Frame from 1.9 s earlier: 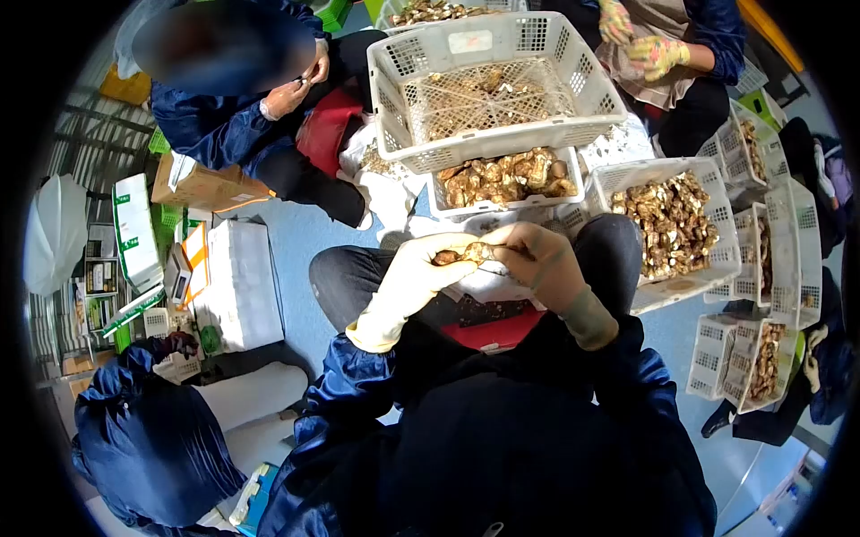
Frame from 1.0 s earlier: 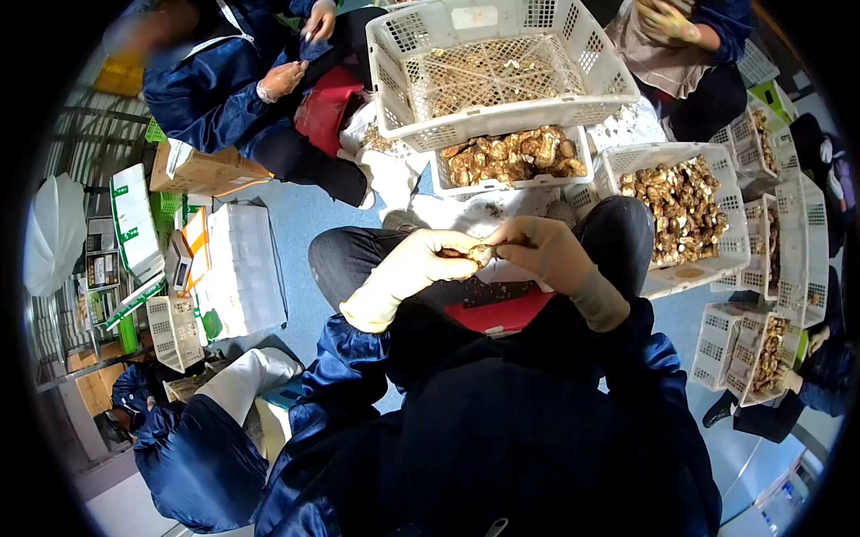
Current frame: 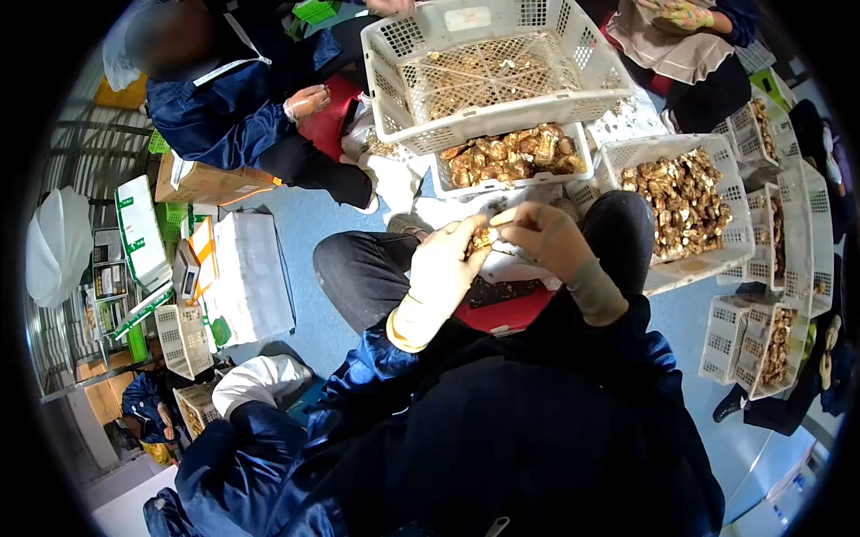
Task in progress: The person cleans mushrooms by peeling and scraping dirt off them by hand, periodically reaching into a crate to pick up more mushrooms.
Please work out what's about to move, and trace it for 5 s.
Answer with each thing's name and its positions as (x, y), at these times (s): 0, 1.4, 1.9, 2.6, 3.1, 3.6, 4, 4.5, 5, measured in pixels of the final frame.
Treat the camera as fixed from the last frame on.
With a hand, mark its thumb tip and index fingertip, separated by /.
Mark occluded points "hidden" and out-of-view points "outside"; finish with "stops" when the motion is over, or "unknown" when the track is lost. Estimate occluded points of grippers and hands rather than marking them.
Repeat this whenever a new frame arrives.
brown mushroom: (478, 239) (474, 263) (477, 255) (480, 252) (483, 256) (484, 255) (509, 199) (557, 101) hidden
small scraping knife: hidden hidden hidden (505, 245) (510, 252) (519, 243) (524, 238) (517, 244) (507, 235)
left hand: (484, 250)/(481, 215) (483, 266)/(484, 238) (486, 267)/(484, 238) (488, 263)/(486, 239) (486, 269)/(485, 246) (493, 266)/(492, 241) (510, 183)/(512, 174) (575, 110)/(572, 102) (463, 121)/(478, 109)
right hand: (507, 235)/(506, 234) (499, 254)/(498, 247) (501, 254)/(506, 250) (505, 256)/(509, 249) (505, 257)/(509, 255) (509, 244)/(517, 243) (522, 243)/(524, 246) (512, 249)/(513, 248) (507, 242)/(506, 232)

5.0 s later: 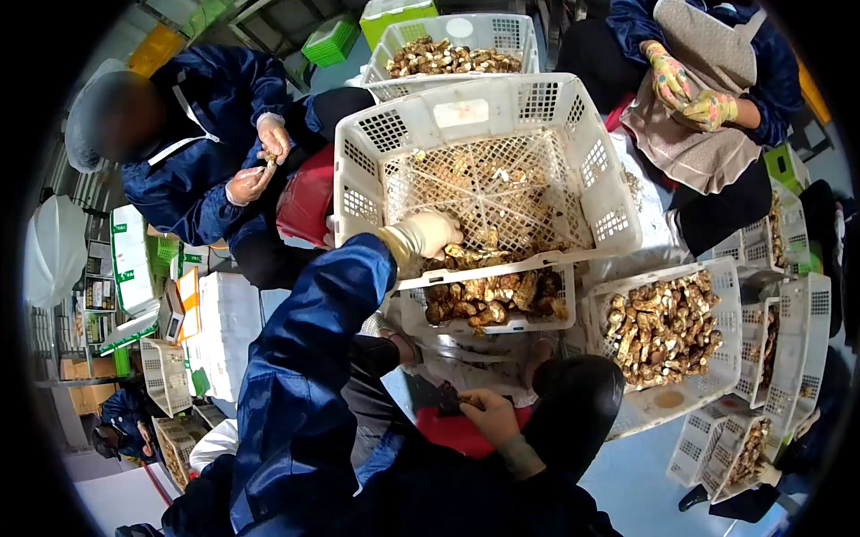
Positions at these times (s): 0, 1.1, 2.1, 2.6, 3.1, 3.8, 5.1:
handful of brown mushrooms: (454, 252) (388, 437) (392, 474) (396, 472) (393, 479) (404, 480) (401, 466)
small scraping knife: (464, 399) hidden (416, 467) (418, 475) (416, 475) hidden (426, 461)
left hand: (438, 256)/(458, 239) (374, 434)/(390, 404) (380, 477)/(402, 450) (396, 483)/(405, 459) (399, 494)/(402, 460) (402, 485)/(414, 461) (386, 454)/(409, 437)
right hand: (462, 407)/(463, 395) (423, 461)/(429, 460) (417, 476)/(424, 474) (419, 483)/(426, 481) (424, 484)/(430, 480) (425, 476)/(435, 471) (427, 466)/(425, 460)

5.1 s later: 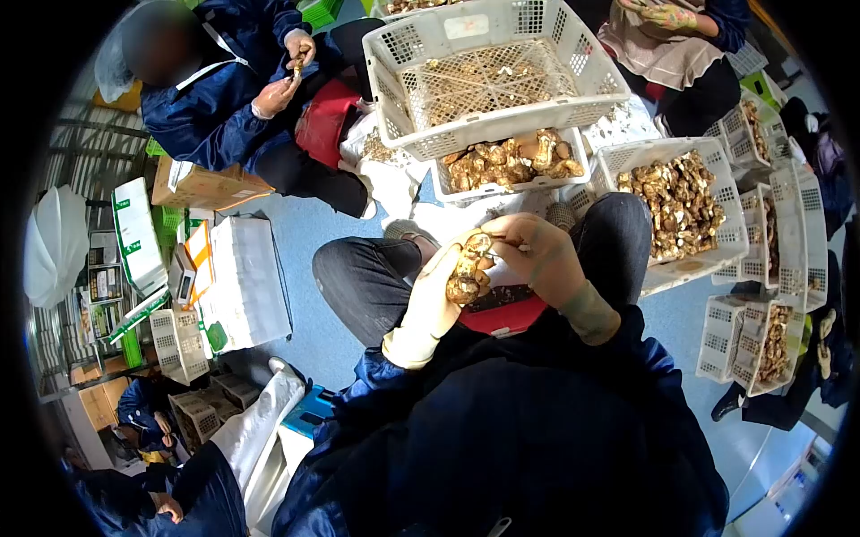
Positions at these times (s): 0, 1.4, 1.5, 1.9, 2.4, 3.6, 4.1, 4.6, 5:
handful of brown mushrooms: (469, 267) (464, 282) (468, 282) (470, 281) (603, 181) hidden hidden hidden hidden
handful of small brown mushrooms: hidden hidden hidden hidden hidden hidden hidden (496, 56) (469, 227)
small scraping knife: (499, 239) (496, 253) (505, 252) hidden hidden hidden (505, 257) (514, 238) (498, 206)
left hand: (454, 247)/(474, 231) (461, 265)/(482, 265) (462, 264)/(484, 264) (464, 261)/(487, 263) (598, 188)/(605, 164) (548, 107)/(560, 94) (536, 110)/(559, 111) (484, 48)/(495, 52) (453, 221)/(472, 201)
right hand: (500, 246)/(497, 238) (495, 262)/(505, 257) (500, 260)/(510, 255) (507, 254)/(513, 250) (516, 261)/(510, 256) (499, 259)/(497, 256) (505, 258)/(502, 256) (518, 238)/(514, 236) (503, 213)/(509, 217)

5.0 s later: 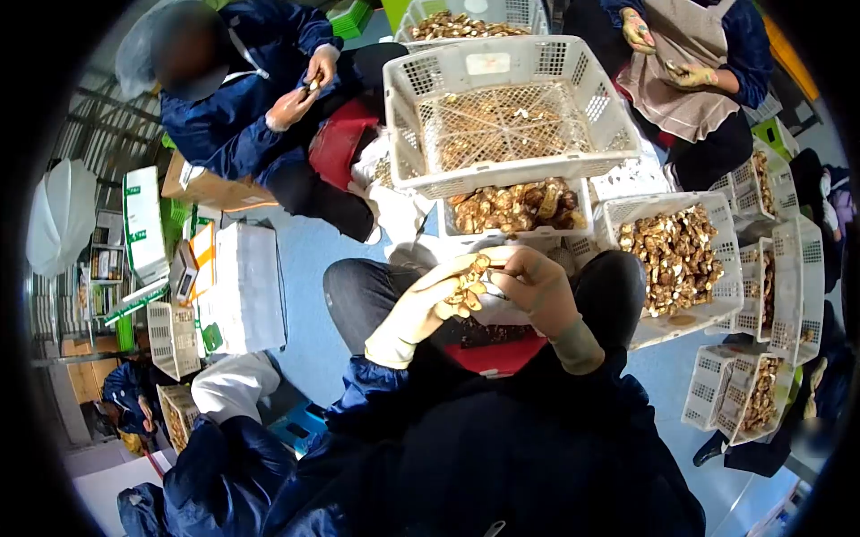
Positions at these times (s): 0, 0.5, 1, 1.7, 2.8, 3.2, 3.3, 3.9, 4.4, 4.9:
handful of small brown mushrooms: (468, 285) (455, 321) (461, 325) (460, 330) (459, 314) (466, 312) (467, 311) (484, 308) (646, 238) hidden
small scraping knife: (497, 268) (484, 306) (495, 307) hidden (491, 311) (492, 308) hidden hidden hidden (512, 296)
left hand: (453, 279)/(473, 258) (441, 305)/(463, 292) (455, 306)/(472, 314) (451, 306)/(473, 314) (473, 325)/(470, 310) (471, 320)/(469, 306) (470, 318)/(469, 302) (490, 318)/(494, 282) (640, 249)/(632, 224) (520, 227)/(533, 225)
right hand: (501, 276)/(507, 279) (481, 311)/(483, 310) (492, 314)/(485, 301) (494, 313)/(490, 305) (484, 316)/(484, 307) (486, 318)/(482, 306) (490, 312)/(486, 299) (507, 308)/(508, 306) (522, 292)/(516, 280) (508, 301)/(506, 302)

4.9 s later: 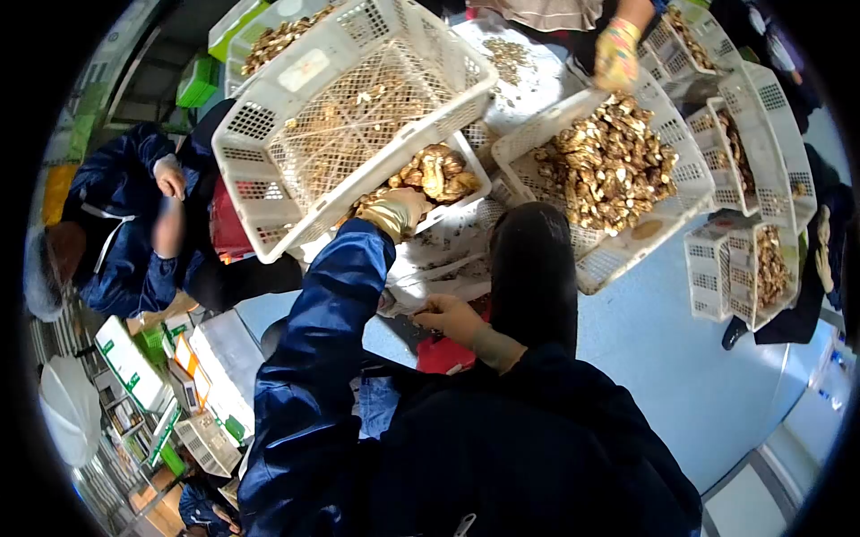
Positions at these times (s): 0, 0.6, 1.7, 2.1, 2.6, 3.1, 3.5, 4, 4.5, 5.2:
long brown mushroom: hidden (384, 209) (360, 351) (344, 362) (356, 359) (361, 364) (359, 365) (363, 367) (370, 372) (374, 359)
small scraping knife: (421, 311) (427, 301) hidden hidden (378, 356) (380, 344) (385, 350) stops
left hand: (409, 223)/(426, 210) (383, 225)/(387, 207) (361, 361)/(363, 338) (344, 372)/(349, 352) (360, 368)/(357, 351) (372, 367)/(366, 351) (370, 368)/(367, 350) (372, 373)/(347, 345) (378, 381)/(368, 362) (380, 363)/(361, 339)
right hand: (416, 320)/(419, 318) (422, 307)/(431, 310) (383, 340)/(394, 346) (366, 362)/(369, 356) (373, 362)/(381, 353) (402, 352)/(390, 343) (397, 363)/(387, 359) (394, 361)/(403, 356) (393, 372)/(399, 365) (386, 364)/(393, 361)

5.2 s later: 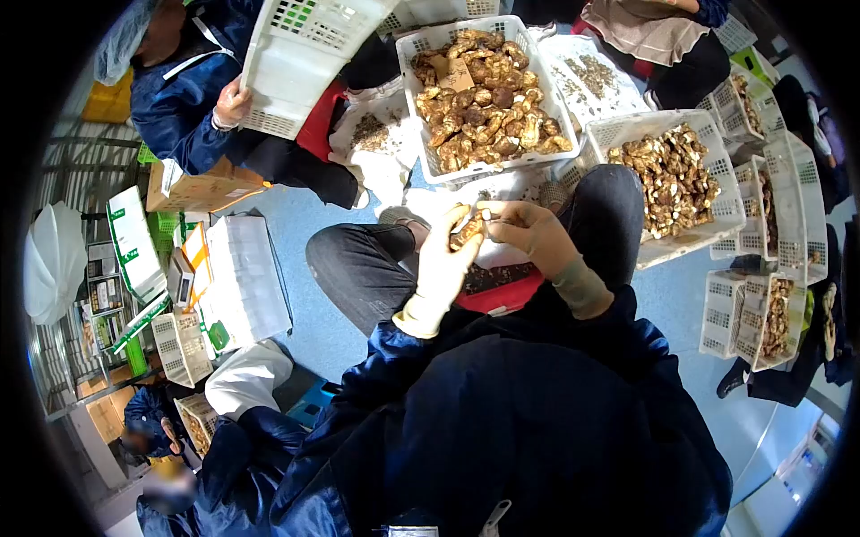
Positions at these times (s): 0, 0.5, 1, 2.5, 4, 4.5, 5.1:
handful of large brown mushrooms: hidden hidden hidden (449, 103) (438, 186) (433, 207) (436, 212)
small scraping knife: (492, 219) hidden hidden (508, 220) (488, 180) (482, 198) (475, 217)
left hand: (474, 237)/(463, 208) (475, 244)/(480, 226) (469, 242)/(463, 217) (463, 104)/(447, 94) (421, 198)/(437, 180) (418, 204)/(436, 195) (426, 213)/(438, 202)
right hand: (493, 226)/(496, 231) (501, 229)/(495, 216) (500, 224)/(502, 228) (507, 227)/(505, 228) (490, 193)/(498, 194) (485, 212)/(479, 193) (478, 212)/(477, 206)

